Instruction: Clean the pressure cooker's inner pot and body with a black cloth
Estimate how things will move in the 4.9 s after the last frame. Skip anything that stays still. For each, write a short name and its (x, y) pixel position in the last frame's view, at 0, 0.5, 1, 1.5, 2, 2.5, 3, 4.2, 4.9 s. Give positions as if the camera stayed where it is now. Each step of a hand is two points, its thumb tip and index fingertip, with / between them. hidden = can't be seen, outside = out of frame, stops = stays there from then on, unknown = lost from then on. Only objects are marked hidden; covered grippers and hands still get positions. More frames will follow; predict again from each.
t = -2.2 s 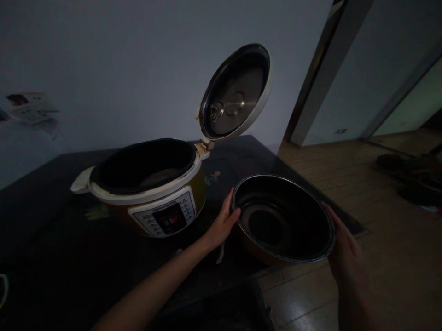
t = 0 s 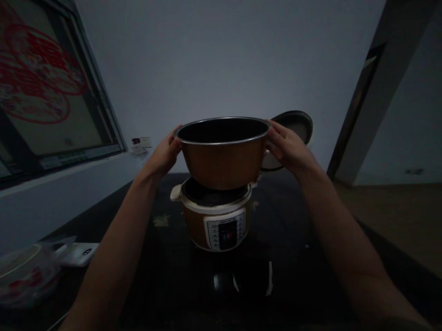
copper-colored inner pot: (222, 153) (215, 163) (214, 169) (213, 176) (215, 181) stops
hinged pressure cooker lid: (291, 131) (291, 131) (291, 131) (291, 131) (291, 131) (291, 131) (291, 131) (291, 131) (279, 143)
left hand: (187, 131)/(195, 127) (184, 152)/(192, 144) (186, 162)/(194, 154) (189, 172)/(193, 163) (192, 185)/(192, 168) (191, 191)/(192, 173) (192, 193)/(193, 174) (179, 177)/(181, 174) (176, 180)/(177, 177)
right hand: (269, 126)/(256, 122) (246, 142)/(240, 137) (242, 154)/(238, 148) (245, 156)/(238, 164) (241, 168)/(241, 175) (240, 173)/(239, 179) (239, 175)/(239, 180) (346, 144)/(338, 146) (296, 138)/(290, 142)

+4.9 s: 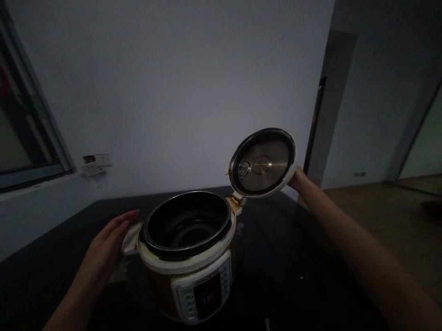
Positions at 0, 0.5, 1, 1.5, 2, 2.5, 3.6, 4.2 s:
hinged pressure cooker lid: (263, 163) (243, 164) (218, 166) (187, 205) (184, 216) (185, 222) (191, 223) (191, 222)
left hand: (134, 220)/(137, 214) (135, 211)/(142, 208) (123, 210)/(136, 203) (122, 208)/(133, 202) (127, 208)/(138, 203) (131, 208)/(141, 202) (152, 216)/(154, 208) (150, 216)/(155, 208)

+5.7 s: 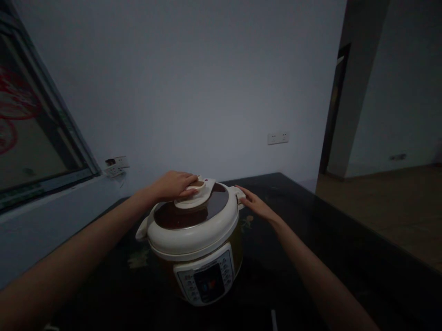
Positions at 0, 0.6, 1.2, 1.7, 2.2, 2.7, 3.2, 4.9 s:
brown and white pressure cooker: (198, 261) (198, 261) (198, 261) (198, 261) (198, 261) (199, 254) (200, 254) (249, 227)
hinged pressure cooker lid: (193, 213) (194, 213) (194, 213) (194, 212) (194, 212) (195, 211) (195, 210) (249, 189)
left hand: (198, 191)/(194, 185) (199, 192)/(192, 186) (202, 188)/(190, 185) (205, 187)/(190, 185) (200, 186)/(186, 174) (144, 218)/(143, 237) (144, 221)/(141, 243) (195, 188)/(200, 197)
right hand: (240, 198)/(233, 186) (239, 208)/(232, 188) (239, 208)/(232, 189) (239, 208)/(232, 189) (240, 209)/(233, 189) (243, 187)/(242, 199) (240, 187)/(239, 201) (299, 166)/(289, 177)

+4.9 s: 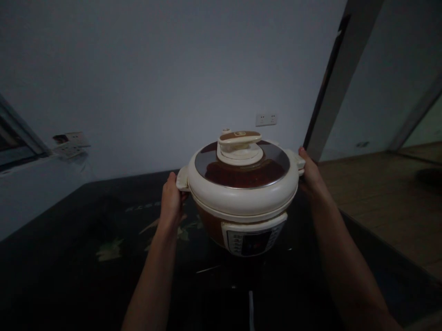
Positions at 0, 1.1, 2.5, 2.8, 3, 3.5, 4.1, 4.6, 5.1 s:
brown and white pressure cooker: (242, 211) (266, 209) (258, 211) (260, 210) (261, 209) (265, 212) stops
hinged pressure cooker lid: (242, 170) (266, 174) (259, 175) (261, 173) stops
black cloth with white edges: (227, 312) (227, 312) (227, 312) (227, 312) (227, 312) (227, 312) (260, 320) (310, 291) (307, 289)
left hand: (177, 170)/(183, 181) (210, 181)/(212, 192) unknown
right hand: (299, 144)/(285, 158) (305, 154)/(299, 161) (299, 160)/(297, 166) (297, 158)/(293, 167) (302, 160)/(299, 168) (302, 260)/(298, 267) (273, 290)/(273, 288) (317, 268)/(319, 267) (326, 264)/(323, 259)

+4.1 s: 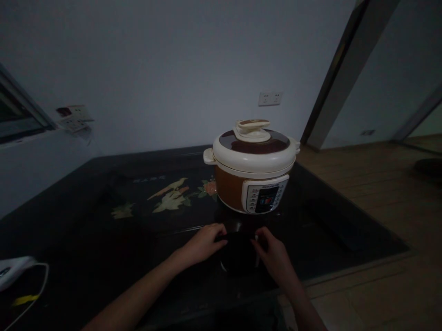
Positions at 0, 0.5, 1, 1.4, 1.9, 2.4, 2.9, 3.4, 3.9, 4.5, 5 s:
black cloth with white edges: (240, 253) (282, 239) (279, 236) stops
left hand: (225, 242)/(226, 240) (263, 233)/(267, 227) (249, 239)/(248, 240) (213, 241)/(205, 252) (209, 251)/(199, 263) (211, 251)/(200, 263) (213, 243)/(203, 256) (214, 240)/(203, 254) stops
right hand: (254, 239)/(253, 238) (292, 226)/(294, 227) (299, 222)/(298, 221) (216, 250)/(218, 260) (201, 261)/(214, 279) (198, 267)/(213, 282) (204, 244)/(213, 272) (203, 243)/(212, 270) stops

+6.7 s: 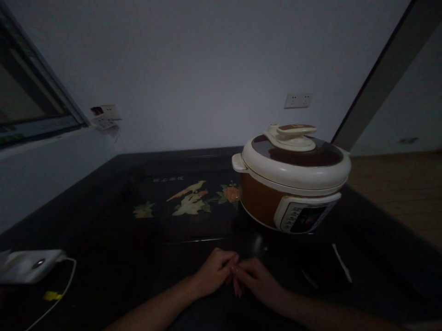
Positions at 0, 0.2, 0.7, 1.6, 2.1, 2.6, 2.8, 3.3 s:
black cloth with white edges: (324, 265) (324, 265) (324, 265) (324, 265) (320, 264) (323, 264) (321, 268) (252, 258)
left hand: (241, 259)/(227, 275) (241, 256)/(229, 276) (241, 258)/(228, 276) (242, 259)/(229, 275) (244, 271)/(231, 280) (245, 274)/(232, 281) (245, 274)/(232, 281) (244, 261)/(241, 237)
right hand: (231, 266)/(236, 297) (231, 267)/(235, 297) (232, 266)/(236, 296) (231, 270)/(236, 301) (314, 262)/(309, 247) (325, 256)/(330, 246) (325, 259)/(329, 253) (263, 256)/(261, 236)

